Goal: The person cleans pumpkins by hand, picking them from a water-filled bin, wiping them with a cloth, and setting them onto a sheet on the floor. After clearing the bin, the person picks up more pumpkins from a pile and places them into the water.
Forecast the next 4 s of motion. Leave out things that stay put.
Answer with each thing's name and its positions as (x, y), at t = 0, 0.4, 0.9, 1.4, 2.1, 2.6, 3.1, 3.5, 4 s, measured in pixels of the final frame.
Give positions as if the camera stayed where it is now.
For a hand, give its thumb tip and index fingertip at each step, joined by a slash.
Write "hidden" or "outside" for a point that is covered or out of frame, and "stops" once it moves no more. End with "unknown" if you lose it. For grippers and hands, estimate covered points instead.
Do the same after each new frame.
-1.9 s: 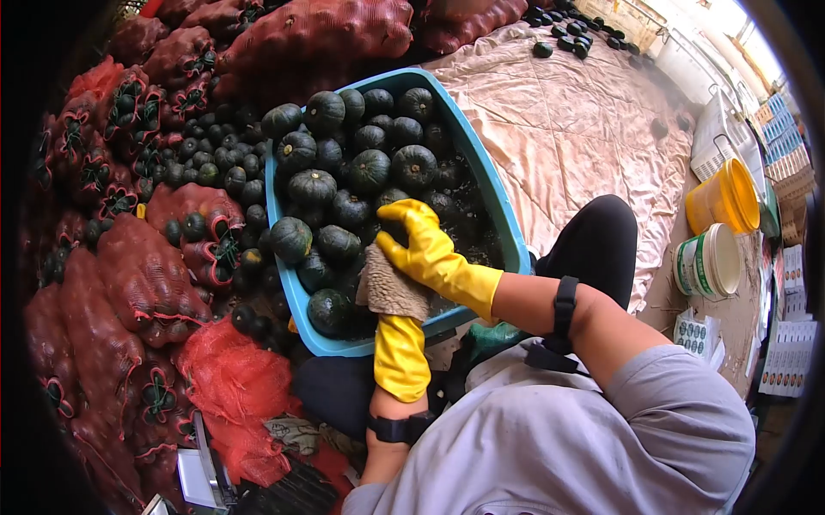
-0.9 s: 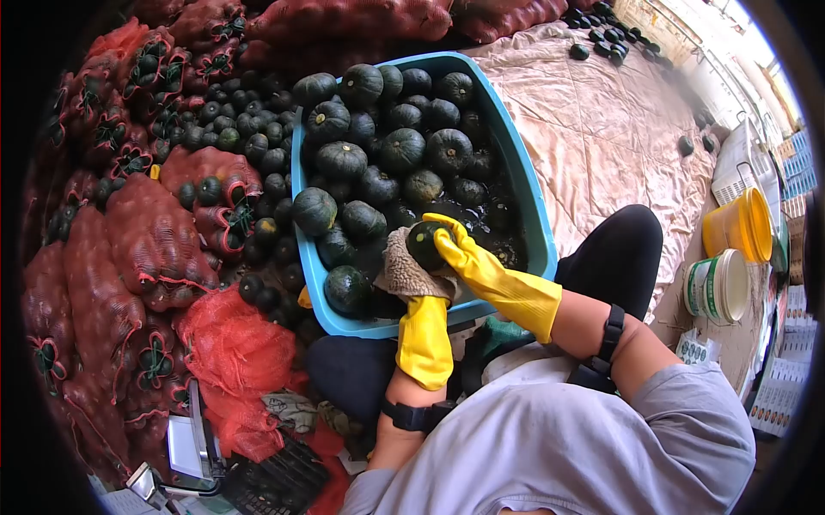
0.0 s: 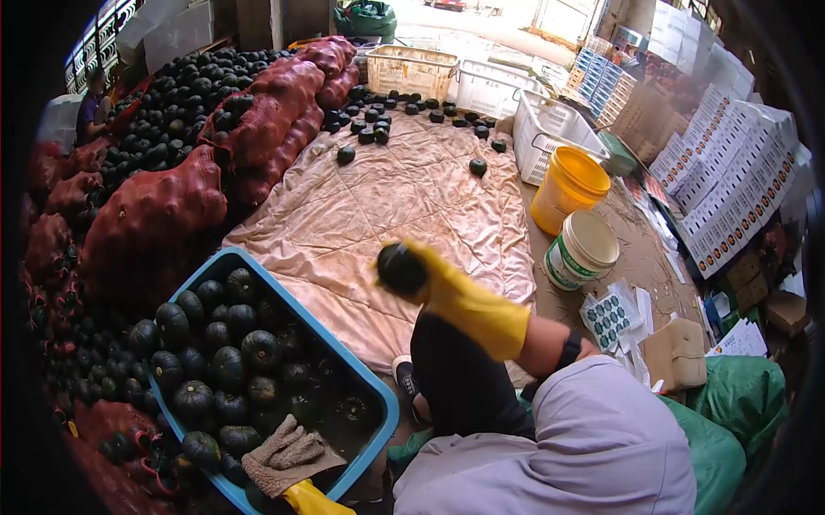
beige knitted wiping cloth: (291, 457) (277, 465) (279, 454) (293, 453) (297, 461) (272, 464) (283, 465) (278, 464) (295, 457)
dark green pumpkin: hidden hidden (287, 421) (283, 419) (274, 412) (279, 451) (285, 440) (282, 439) (288, 429)
left hand: (250, 437)/(267, 419) (233, 448)/(265, 425) (314, 450)/(288, 440) (289, 418)/(289, 405) (268, 432)/(275, 418) (261, 437)/(269, 427) (274, 433)/(271, 429) (267, 433)/(267, 424) (283, 436)/(276, 415)
right hand: (407, 242)/(387, 245) (326, 293)/(316, 286) (289, 440)/(271, 419) (265, 412)/(264, 388) (271, 446)/(256, 410) (272, 454)/(257, 436) (284, 451)/(274, 421) (282, 454)/(269, 419) (283, 443)/(270, 412)

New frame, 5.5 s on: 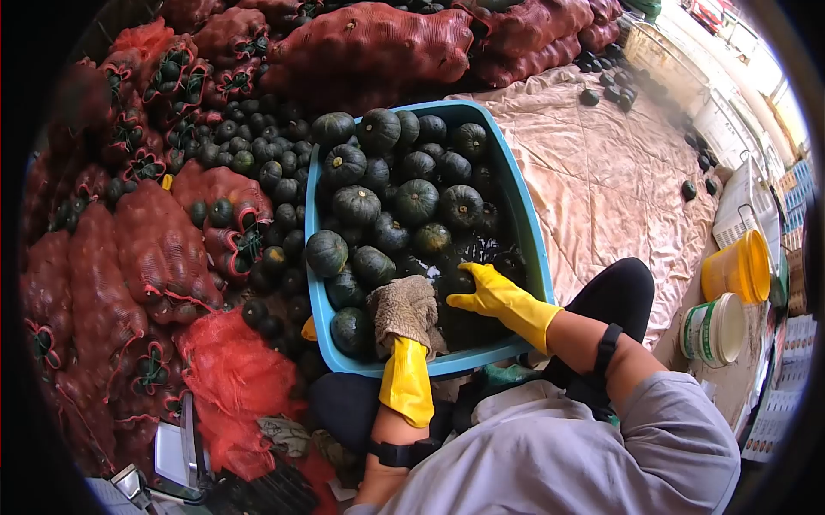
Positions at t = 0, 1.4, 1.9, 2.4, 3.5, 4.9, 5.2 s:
beige knitted wiping cloth: (406, 313) (422, 310) (408, 310) (404, 304) (392, 310) (413, 321) (427, 327)
dark green pumpkin: (458, 282) (452, 295) (445, 304) (442, 297) hidden hidden hidden
dark green pumpkin: (415, 201) (415, 201) (415, 201) (415, 201) (410, 201) (442, 316) (451, 306)
left hand: (423, 308)/(418, 308) (467, 285)/(448, 269) (443, 290)/(436, 275) (445, 286)/(438, 275) (415, 299)/(402, 301) (458, 294)/(450, 279) (488, 311)/(470, 288)
right hand: (455, 300)/(461, 264) (436, 295)/(436, 270) (441, 316)/(439, 270) (444, 299)/(442, 269) (413, 229)/(403, 188) (427, 322)/(436, 286) (430, 319)/(438, 276)

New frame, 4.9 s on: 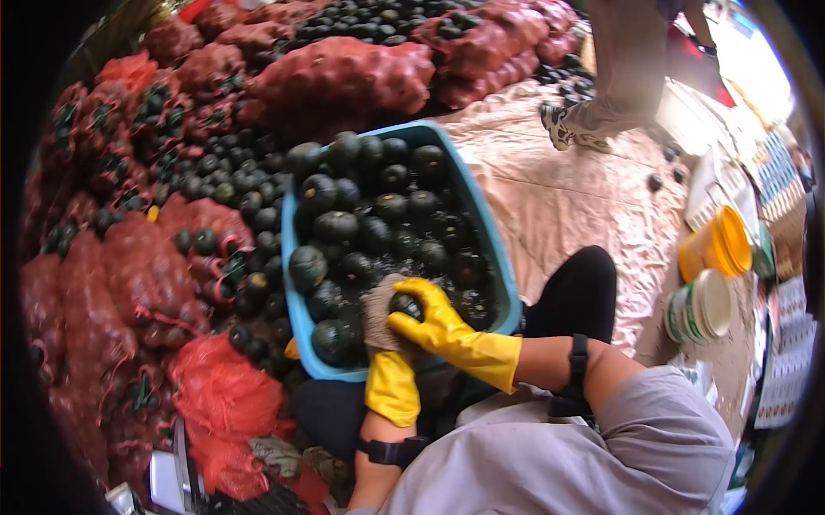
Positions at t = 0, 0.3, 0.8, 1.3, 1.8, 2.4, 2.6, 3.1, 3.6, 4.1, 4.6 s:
beige knitted wiping cloth: (383, 319) (394, 320) (413, 315) (412, 324) (423, 303) (444, 280) (427, 312) (393, 315) (399, 312) (371, 326) (373, 313)
dark green pumpkin: (407, 310) (423, 295) (436, 284) (439, 297) (451, 293) (482, 293) (458, 278) (426, 289) (422, 289) (470, 268) hidden
left hand: (421, 290)/(414, 278) (449, 300)/(431, 282) (456, 289)/(437, 269) (467, 282)/(445, 262) (478, 270)/(452, 250) (488, 263)/(456, 243) (482, 291)/(451, 267) (436, 306)/(413, 276) (425, 288)/(415, 270) (418, 342)/(404, 317) (398, 324)/(383, 303)
right hand: (396, 318)/(401, 285) (396, 312)/(401, 273) (400, 280)/(402, 260) (415, 318)/(404, 273) (415, 315)/(413, 278) (434, 312)/(420, 282) (422, 282)/(424, 267) (423, 313)/(416, 266) (414, 298)/(421, 270) (487, 238)/(437, 255) (429, 257)/(427, 232)

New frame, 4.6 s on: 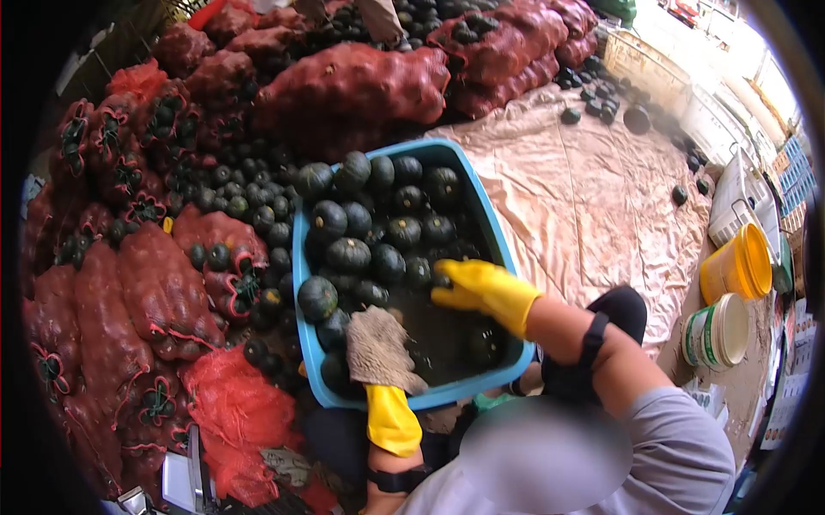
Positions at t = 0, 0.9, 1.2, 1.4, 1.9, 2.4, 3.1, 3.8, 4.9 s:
beige knitted wiping cloth: (382, 349) (393, 331) (387, 359) (387, 356) (378, 356) (385, 353) (396, 347) (368, 354) (407, 338)
dark green pumpkin: hidden (406, 373) (399, 346) (407, 351) (407, 344) (413, 347) (420, 329) (406, 346) (789, 184)
left hand: (406, 361)/(391, 339) (437, 340)/(434, 323) (414, 325)/(415, 307) (396, 332)/(410, 315) (424, 344)/(405, 318) (415, 330)/(400, 314) (418, 315)/(415, 310) (415, 343)/(395, 324) (371, 323)/(414, 324)
right hand: (440, 292)/(440, 264) (397, 372)/(390, 343) (391, 344)/(384, 327) (388, 358)/(376, 341) (410, 362)/(403, 317) (408, 359)/(403, 320) (416, 311)/(418, 298) (406, 361)/(406, 315) (719, 157)/(704, 156)

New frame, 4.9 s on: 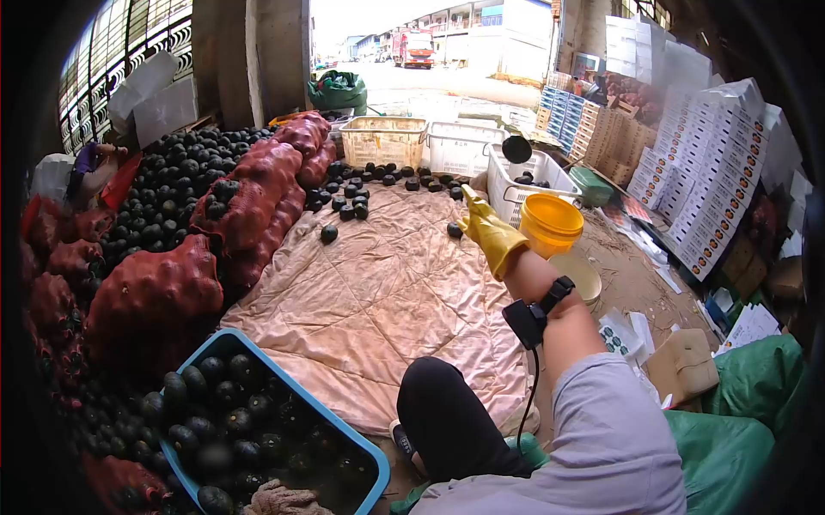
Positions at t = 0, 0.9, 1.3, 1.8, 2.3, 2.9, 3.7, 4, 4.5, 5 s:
beige knitted wiping cloth: (284, 500) (283, 512) (299, 503) (282, 513) outside outside (282, 510) (289, 508) stops
dark green pumpkin: hidden (303, 473) (287, 463) (288, 496) (291, 502) (285, 499) (309, 495) (324, 452) hidden hidden
left hand: (252, 502)/(280, 487) (303, 494)/(292, 486) (298, 475)/(285, 468) (275, 481)/(276, 466) (264, 495)/(270, 484) (258, 496)/(264, 485) (284, 481)/(283, 487) (283, 491)/(289, 480) (270, 498)/(272, 480) (296, 493)/(291, 493)
right hand: (432, 196)/(423, 203) (303, 485)/(289, 465) (276, 466)/(276, 452) (283, 499)/(269, 488) (295, 509)/(261, 486) (274, 496)/(272, 479) (291, 471)/(285, 490) (333, 417)/(306, 435) (337, 264)/(330, 261) (307, 459)/(308, 445)

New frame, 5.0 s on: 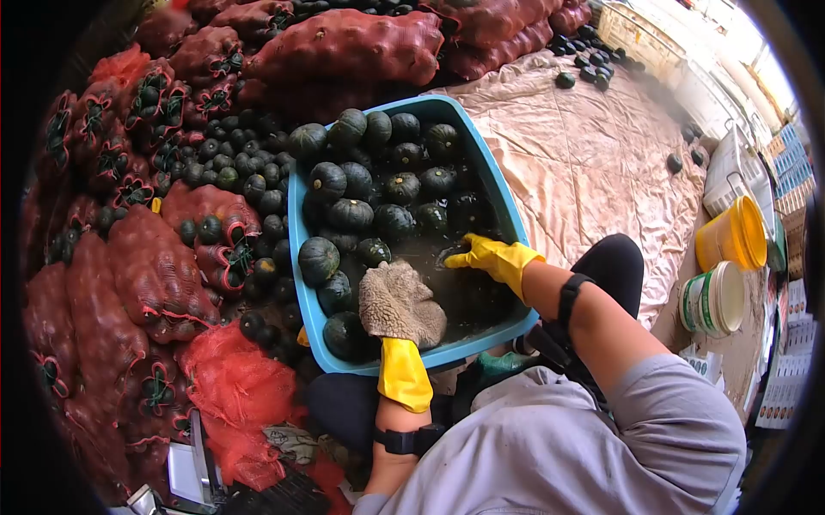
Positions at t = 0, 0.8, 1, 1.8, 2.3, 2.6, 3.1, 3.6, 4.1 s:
dark green pumpkin: (452, 260) (438, 265) (436, 272) (421, 285) (426, 312) (427, 303) (422, 294) (436, 312) (444, 289)
left hand: (418, 290)/(410, 287) (406, 277)/(402, 276) (406, 268)/(403, 273) (426, 279)/(442, 272) (441, 287)/(434, 277) (426, 285)/(417, 266) (432, 285)/(416, 276) (426, 286)/(420, 263) (436, 276)/(432, 266)
right hand: (452, 262)/(460, 249) (438, 278)/(435, 244) (432, 287)/(428, 253) (409, 292)/(405, 263) (413, 308)/(404, 280) (425, 321)/(415, 278) (421, 291)/(424, 266) (431, 327)/(419, 281) (444, 278)/(441, 261)

